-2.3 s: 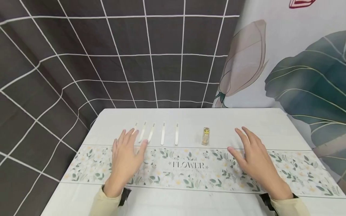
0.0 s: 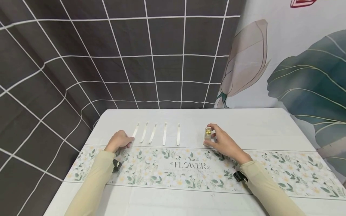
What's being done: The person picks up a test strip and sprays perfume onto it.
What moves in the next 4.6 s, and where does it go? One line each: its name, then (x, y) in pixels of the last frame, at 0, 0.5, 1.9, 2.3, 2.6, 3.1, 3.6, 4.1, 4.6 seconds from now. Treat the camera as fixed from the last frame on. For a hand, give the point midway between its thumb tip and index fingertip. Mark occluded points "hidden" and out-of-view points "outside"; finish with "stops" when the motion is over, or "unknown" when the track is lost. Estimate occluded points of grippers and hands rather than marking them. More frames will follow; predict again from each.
white paper test strip: (135, 131) (133, 130) (132, 114) (133, 112) (137, 111) (144, 112) (152, 117) (155, 121) (156, 122)
glass perfume bottle with gold sprayer: (208, 136) (208, 136) (220, 117) (218, 113) (215, 111) (209, 110) (206, 111) (204, 113) (203, 115)
left hand: (133, 142) (131, 140) (130, 129) (130, 128) (133, 129) (139, 132) (145, 137) (148, 142) (149, 142)
right hand: (209, 134) (209, 134) (223, 110) (220, 107) (216, 105) (208, 104) (203, 105) (201, 105) (199, 107)

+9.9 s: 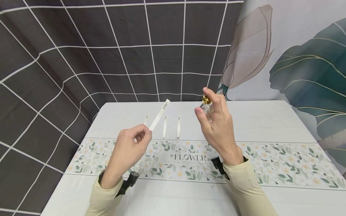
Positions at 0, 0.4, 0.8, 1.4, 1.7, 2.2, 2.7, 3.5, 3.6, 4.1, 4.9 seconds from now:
white paper test strip: (159, 115) (159, 115) (159, 115) (159, 115) (159, 116) (160, 116) (161, 116) (145, 105) (141, 101) (134, 96) (128, 102)
glass perfume bottle with gold sprayer: (207, 108) (207, 108) (208, 109) (209, 109) (209, 108) (210, 109) (208, 108) (214, 104) (213, 104) (213, 105) (213, 114)
left hand: (151, 138) (151, 138) (151, 138) (150, 137) (150, 138) (151, 138) (152, 139) (141, 128) (139, 124) (136, 116) (130, 117)
right hand: (203, 99) (204, 100) (205, 101) (205, 101) (206, 100) (206, 100) (205, 101) (213, 96) (213, 96) (215, 99) (215, 110)

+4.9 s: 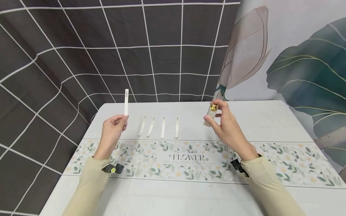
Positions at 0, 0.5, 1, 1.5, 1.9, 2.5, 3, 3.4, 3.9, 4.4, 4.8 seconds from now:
white paper test strip: (126, 103) (126, 113) (129, 120) (133, 124) (133, 125) (134, 125) (134, 123) stops
white paper test strip: (142, 125) (142, 125) (142, 125) (142, 125) (142, 125) (142, 125) (142, 125) (140, 126) (141, 125) (135, 123) (130, 112)
glass perfume bottle with gold sprayer: (211, 114) (206, 122) (206, 124) (206, 125) (207, 127) (207, 126) (207, 126) (207, 125) (206, 126) (207, 122) (216, 111)
left hand: (128, 118) (127, 124) (129, 129) (131, 131) (132, 132) (132, 130) (138, 135) (142, 135) (144, 136) (139, 131) (137, 121)
right hand: (212, 110) (206, 119) (206, 121) (206, 122) (206, 123) (205, 122) (206, 122) (206, 123) (206, 124) (208, 117) (219, 101)

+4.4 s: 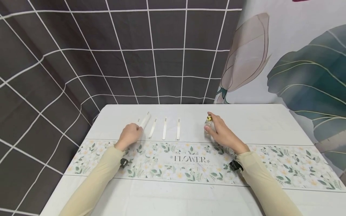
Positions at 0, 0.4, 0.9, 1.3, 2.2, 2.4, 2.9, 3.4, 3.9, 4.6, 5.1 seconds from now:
white paper test strip: (145, 121) (144, 108) (155, 102) (163, 106) (170, 111) (171, 112) stops
glass perfume bottle with gold sprayer: (209, 124) (218, 113) (221, 105) (217, 105) (215, 108) stops
left hand: (141, 132) (139, 122) (147, 121) (152, 128) (158, 134) stops
right hand: (210, 119) (221, 103) (222, 97) (215, 97) (212, 101) stops

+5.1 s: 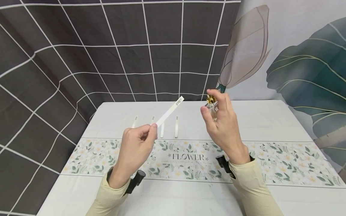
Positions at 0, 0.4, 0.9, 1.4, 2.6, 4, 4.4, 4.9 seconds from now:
white paper test strip: (169, 112) (169, 112) (170, 112) (169, 112) (169, 112) (153, 96) (127, 87) (111, 91)
glass perfume bottle with gold sprayer: (211, 106) (212, 106) (213, 106) (214, 105) (215, 105) (218, 103) stops
left hand: (155, 136) (155, 136) (155, 136) (156, 136) (155, 136) (152, 124) (138, 112) (126, 106)
right hand: (208, 99) (208, 99) (210, 98) (211, 97) (212, 97) (217, 95) stops

